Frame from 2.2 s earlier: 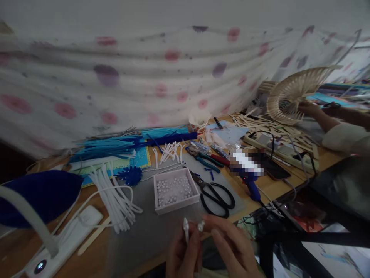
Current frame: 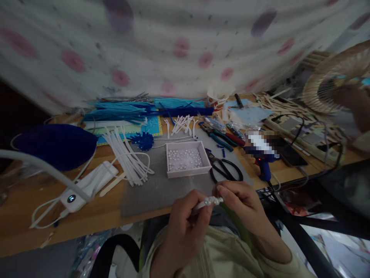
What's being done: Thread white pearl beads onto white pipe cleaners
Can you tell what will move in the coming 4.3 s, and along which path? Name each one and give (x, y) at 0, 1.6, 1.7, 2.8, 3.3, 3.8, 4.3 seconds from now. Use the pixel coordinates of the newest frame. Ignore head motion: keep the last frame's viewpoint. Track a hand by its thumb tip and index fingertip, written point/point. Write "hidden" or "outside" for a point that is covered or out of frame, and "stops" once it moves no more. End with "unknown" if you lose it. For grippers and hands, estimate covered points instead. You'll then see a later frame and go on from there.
white pipe cleaner with pearl tips: (203, 204) (187, 162) (188, 158) (183, 119) hidden hidden hidden
left hand: (208, 202)/(209, 217) (192, 136)/(190, 147) (194, 130)/(190, 140) (189, 111)/(185, 111) (127, 130)/(120, 127) (127, 149)/(121, 148) (118, 134)/(116, 135)
right hand: (219, 185)/(232, 206) (184, 184)/(188, 197) (186, 178)/(191, 192) (232, 157)/(227, 171) (237, 152)/(231, 138) (229, 150)/(223, 149) (221, 149)/(215, 147)

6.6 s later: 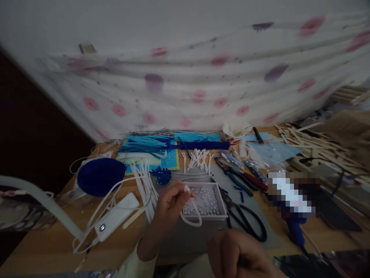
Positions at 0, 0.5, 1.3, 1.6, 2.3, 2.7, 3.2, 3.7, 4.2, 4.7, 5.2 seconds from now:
white pipe cleaner: (197, 222) hidden hidden (208, 255) outside outside outside outside outside outside (176, 247)

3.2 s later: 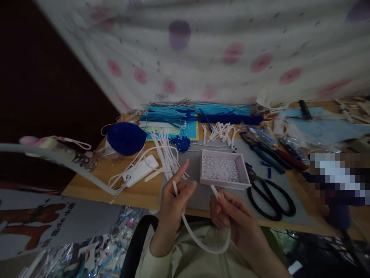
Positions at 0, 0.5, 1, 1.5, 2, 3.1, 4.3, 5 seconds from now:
white pipe cleaner: (208, 249) (210, 242) (216, 251) (213, 245) (196, 197) (220, 230) (221, 176) (233, 176)
left hand: (194, 177)/(192, 175) (185, 175)/(194, 190) (208, 190)/(218, 192) (213, 206)/(219, 204) (172, 169)/(177, 169) (194, 180)/(192, 183) (212, 139)/(209, 146) (213, 133)/(219, 142)
right hand: (218, 195)/(219, 214) (213, 195)/(211, 211) (212, 198)/(209, 215) (209, 210)/(206, 224) (226, 205)/(208, 199) (244, 262)/(235, 265) (230, 200)/(231, 204) (245, 197)/(246, 202)

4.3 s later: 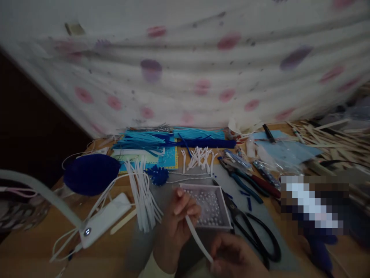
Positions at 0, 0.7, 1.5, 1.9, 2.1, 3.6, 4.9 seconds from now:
white pipe cleaner: (195, 235) (209, 231) (204, 209) (204, 197) (211, 195) (209, 193) (219, 197)
left hand: (179, 191)/(179, 198) (185, 175)/(190, 190) (191, 170)/(194, 172) (193, 162)/(197, 164) (216, 185)/(216, 178) (221, 189)/(216, 185) (225, 191)/(226, 192)
right hand: (209, 267)/(213, 265) (225, 264)/(228, 262) (219, 241)/(215, 239) (222, 235)/(218, 234) (223, 230)/(225, 236) (300, 200)/(331, 184) (262, 228)/(253, 216)

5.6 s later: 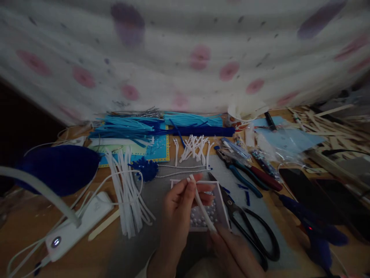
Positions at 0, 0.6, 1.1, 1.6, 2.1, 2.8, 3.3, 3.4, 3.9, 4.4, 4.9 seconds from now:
white pipe cleaner: (202, 205) (205, 211) (208, 218) (200, 208) (193, 205) (181, 204) (182, 211) (182, 215) (177, 215) (168, 211) (168, 194)
left hand: (197, 179)/(201, 175) (200, 180)/(207, 181) (201, 179)/(209, 188) (193, 176)/(203, 184) (183, 171)/(190, 177) (157, 165)/(161, 169) (171, 173)/(173, 177) (173, 175)/(176, 180) (175, 186)/(177, 181) (172, 191)/(176, 189) (169, 190)/(178, 197)

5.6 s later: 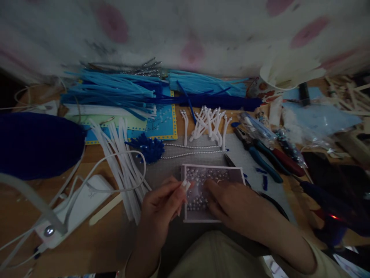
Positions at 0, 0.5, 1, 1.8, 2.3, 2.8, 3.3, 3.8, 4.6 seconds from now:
white pipe cleaner: (185, 190) (185, 191) (183, 194) (260, 266) outside (251, 268) (247, 260) (248, 256) (228, 227)
white pearl bead: hidden hidden hidden (259, 225) (262, 240) (250, 229) (251, 229) (249, 233) (219, 224)
left hand: (187, 184)/(192, 182) (183, 184)/(190, 186) (181, 182)/(186, 192) (255, 237)/(255, 250) (264, 253)/(266, 266) (249, 242)/(251, 254) (247, 240)/(237, 242) (248, 231)/(241, 242) (239, 231)/(233, 236)
right hand: (215, 195)/(210, 198) (220, 196)/(209, 201) (223, 195)/(208, 196) (262, 224)/(245, 221) (265, 239)/(248, 231) (247, 228)/(240, 226) (246, 231)/(239, 225) (245, 236)/(238, 229) (251, 207)/(232, 196)

